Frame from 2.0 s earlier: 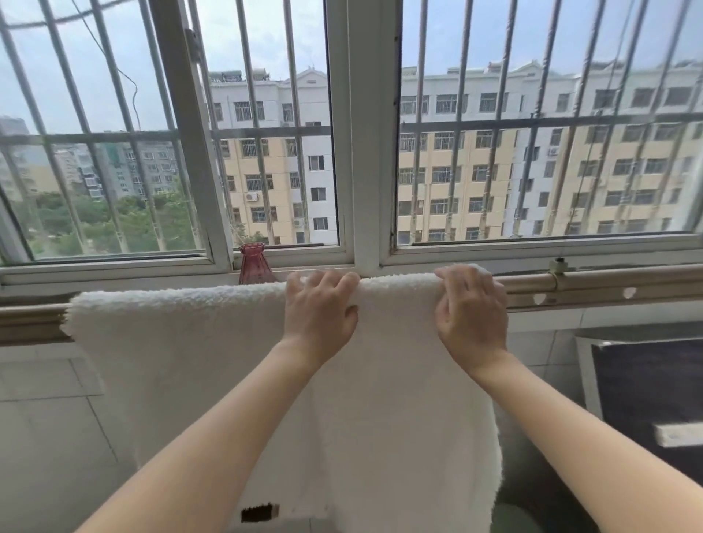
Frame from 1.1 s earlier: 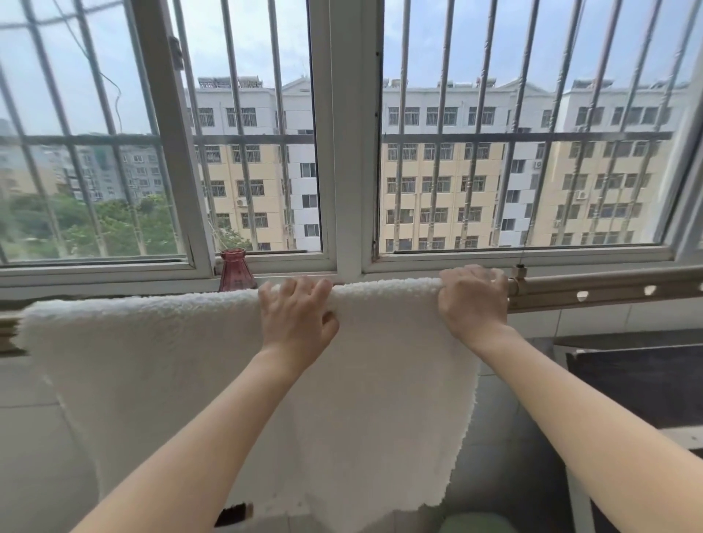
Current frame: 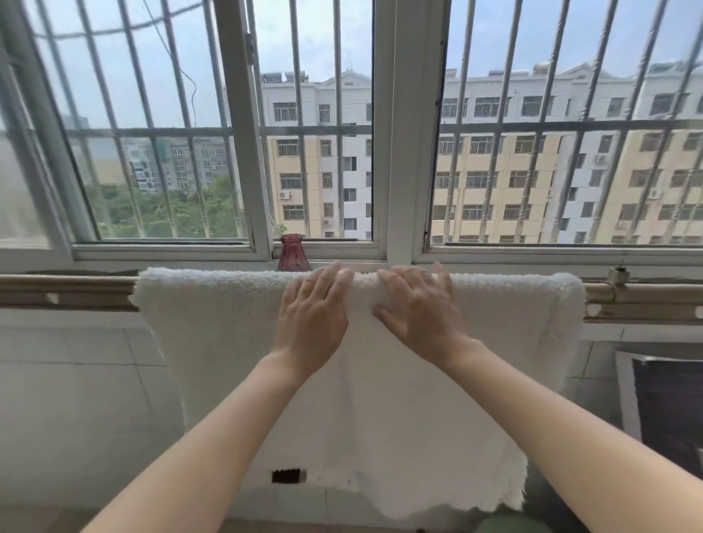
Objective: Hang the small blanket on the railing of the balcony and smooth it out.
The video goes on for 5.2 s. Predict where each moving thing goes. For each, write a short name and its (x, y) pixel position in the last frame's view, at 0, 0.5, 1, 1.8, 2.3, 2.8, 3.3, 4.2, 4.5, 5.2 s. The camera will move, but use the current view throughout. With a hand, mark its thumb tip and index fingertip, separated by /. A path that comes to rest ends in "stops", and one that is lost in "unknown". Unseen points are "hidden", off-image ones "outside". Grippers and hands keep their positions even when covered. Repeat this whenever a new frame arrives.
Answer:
small white fluffy blanket: (360, 379) (343, 385) (301, 367) (336, 389) (371, 381) (363, 384) (352, 379) (404, 366) (419, 377) (435, 381)
left hand: (336, 306)/(346, 272) (245, 300)/(250, 288) (233, 325)/(231, 327) (324, 298)/(324, 269) (417, 284)/(414, 275) (446, 295)/(456, 270) (474, 288)/(480, 269) (567, 273)/(594, 262) (591, 272)/(616, 266) (617, 270)/(627, 267)
right hand: (375, 308)/(381, 270) (317, 289)/(318, 286) (311, 328)/(310, 328) (377, 287)/(383, 263) (509, 276)/(518, 283) (496, 285)/(500, 291) (575, 266)/(602, 254) (649, 266)/(665, 252) (644, 267)/(655, 255) (650, 261)/(651, 266)

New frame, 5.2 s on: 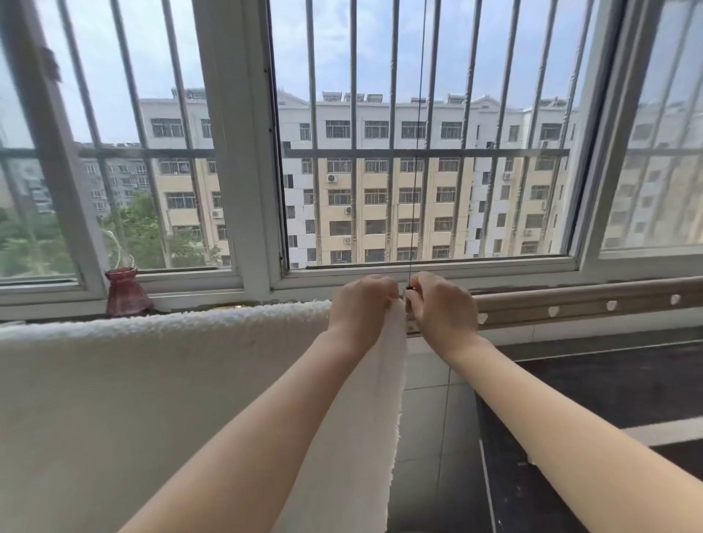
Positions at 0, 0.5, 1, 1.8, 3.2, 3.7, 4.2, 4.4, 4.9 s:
small white fluffy blanket: (181, 440) (177, 446) (174, 448) (179, 453) (145, 443) (165, 453) (186, 464) stops
left hand: (383, 296)/(394, 292) (387, 301)/(384, 287) (267, 339)/(248, 294) outside (50, 342)/(63, 320) (119, 338)/(134, 310) (333, 332)/(336, 302) (372, 328)/(372, 297) (346, 334)/(350, 330)
right hand: (410, 285)/(416, 289) (400, 296)/(410, 279) (295, 339)/(294, 310) (73, 360)/(73, 320) (117, 332)/(129, 321) (192, 337)/(198, 316) (379, 326)/(378, 306) (407, 321)/(405, 313) (382, 327)/(387, 328)

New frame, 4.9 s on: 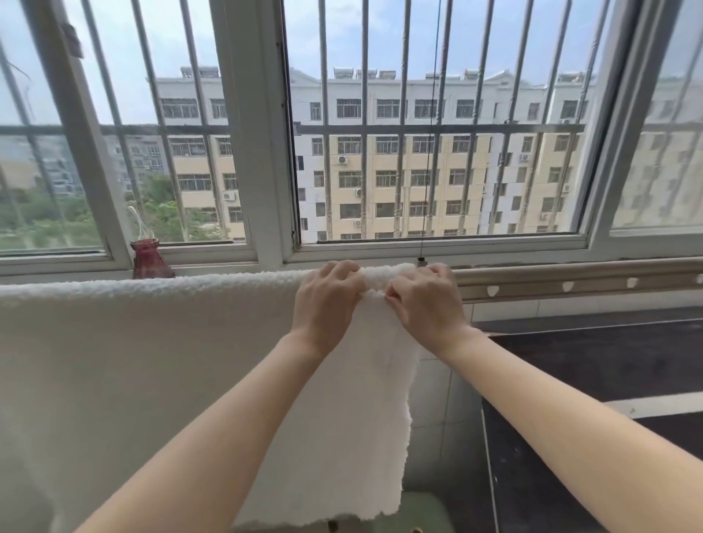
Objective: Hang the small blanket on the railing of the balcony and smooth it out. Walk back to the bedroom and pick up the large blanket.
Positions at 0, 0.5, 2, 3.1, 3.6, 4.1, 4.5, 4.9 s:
small white fluffy blanket: (214, 401) (184, 398) (280, 356) hidden hidden hidden hidden hidden
left hand: (355, 295)/(359, 292) (331, 290)/(331, 264) (449, 352)/(460, 333) outside outside unknown
right hand: (387, 288)/(393, 291) (357, 300)/(353, 264) (460, 357)/(463, 357) outside unknown

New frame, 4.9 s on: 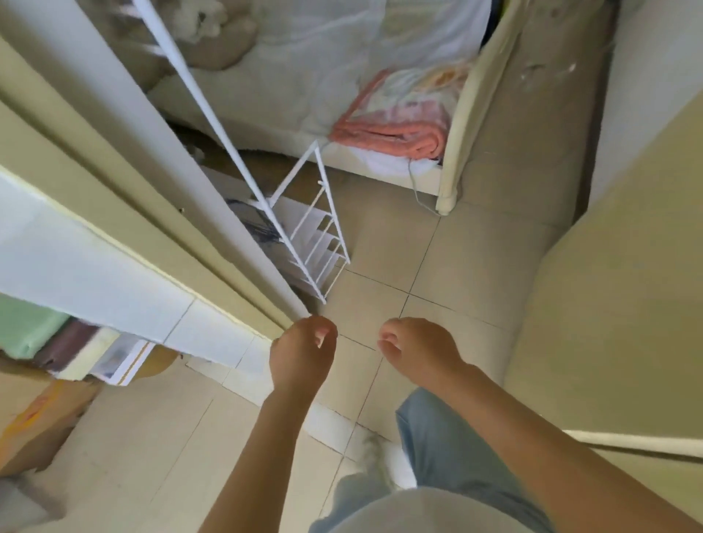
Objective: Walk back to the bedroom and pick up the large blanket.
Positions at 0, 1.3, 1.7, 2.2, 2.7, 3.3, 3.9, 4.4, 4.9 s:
large pink and cream cartoon blanket: (401, 112) (401, 112) (401, 112) (401, 112) (401, 112) (411, 109) (414, 93) (413, 96) (413, 111)
left hand: (330, 326)/(337, 329) (429, 49)/(430, 54) (426, 33)/(425, 36) (439, 30)/(441, 30) (440, 86)/(430, 86) (450, 115)/(426, 101) (433, 95)/(426, 92) (437, 93)/(427, 95) (427, 110)/(403, 97)
right hand: (380, 335)/(381, 335) (453, 43)/(452, 50) (446, 24)/(446, 32) (450, 24)/(448, 31) (454, 76)/(443, 79) (452, 98)/(439, 98) (444, 71)/(441, 68) (445, 80)/(442, 79) (437, 95)/(417, 78)

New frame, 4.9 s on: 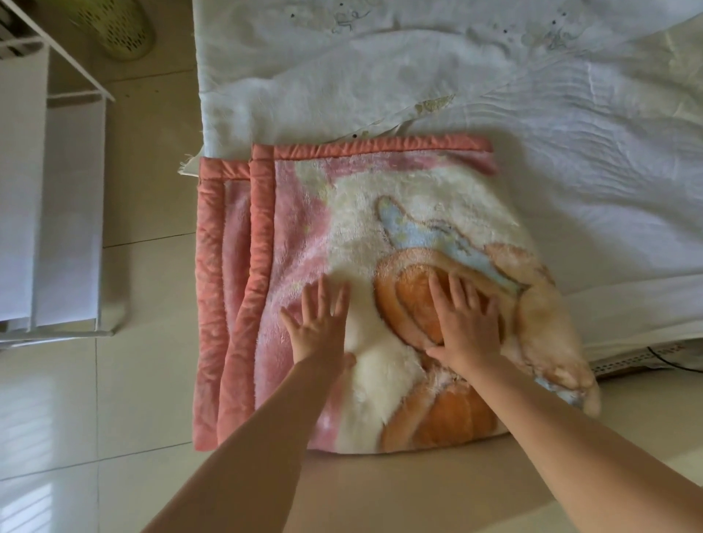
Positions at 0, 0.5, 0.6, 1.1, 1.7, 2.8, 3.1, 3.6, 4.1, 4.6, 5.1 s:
large pink and cream cartoon blanket: (379, 297) (372, 302) (373, 305) (365, 344) (367, 343) (362, 318) (357, 330) (360, 333) (367, 320) (361, 321) (360, 335)
left hand: (354, 353)/(339, 276) (316, 325)/(327, 320) (315, 333)/(324, 328) (320, 452)/(332, 398) (338, 356)/(326, 334) (320, 261)/(316, 227) (317, 269)/(321, 258) (329, 271)/(339, 249) (317, 244)/(328, 219) (312, 247)/(321, 219) (316, 274)/(311, 226)
right hand: (420, 347)/(436, 270) (420, 321)/(429, 310) (423, 327)/(432, 314) (424, 450)/(448, 413) (396, 365)/(400, 339) (386, 258)/(379, 219) (384, 272)/(379, 258) (372, 268)/(367, 241) (374, 239)/(357, 204) (363, 240)/(362, 218) (386, 274)/(371, 219)

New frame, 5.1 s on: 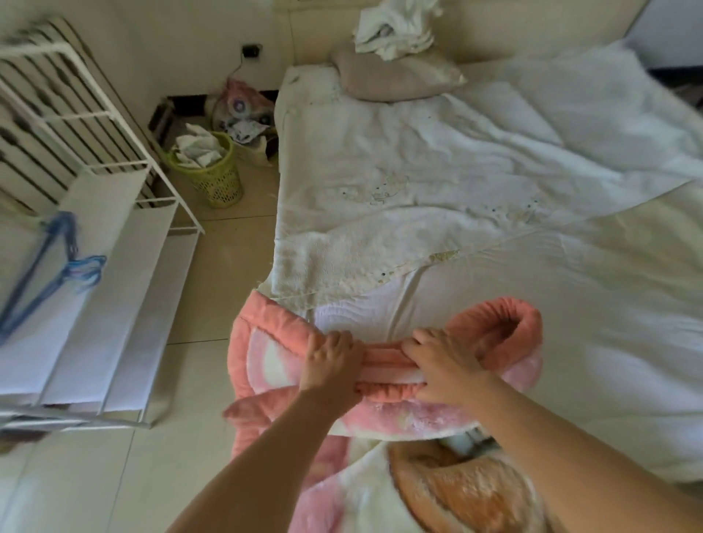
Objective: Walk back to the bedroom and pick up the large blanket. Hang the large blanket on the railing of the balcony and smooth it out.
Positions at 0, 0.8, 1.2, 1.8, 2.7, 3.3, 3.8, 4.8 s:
large pink and cream cartoon blanket: (384, 440) (371, 501) outside hidden hidden hidden hidden hidden
left hand: (361, 381)/(359, 347) (273, 339)/(265, 286) unknown
right hand: (408, 385)/(399, 345) (402, 336)/(397, 246) unknown

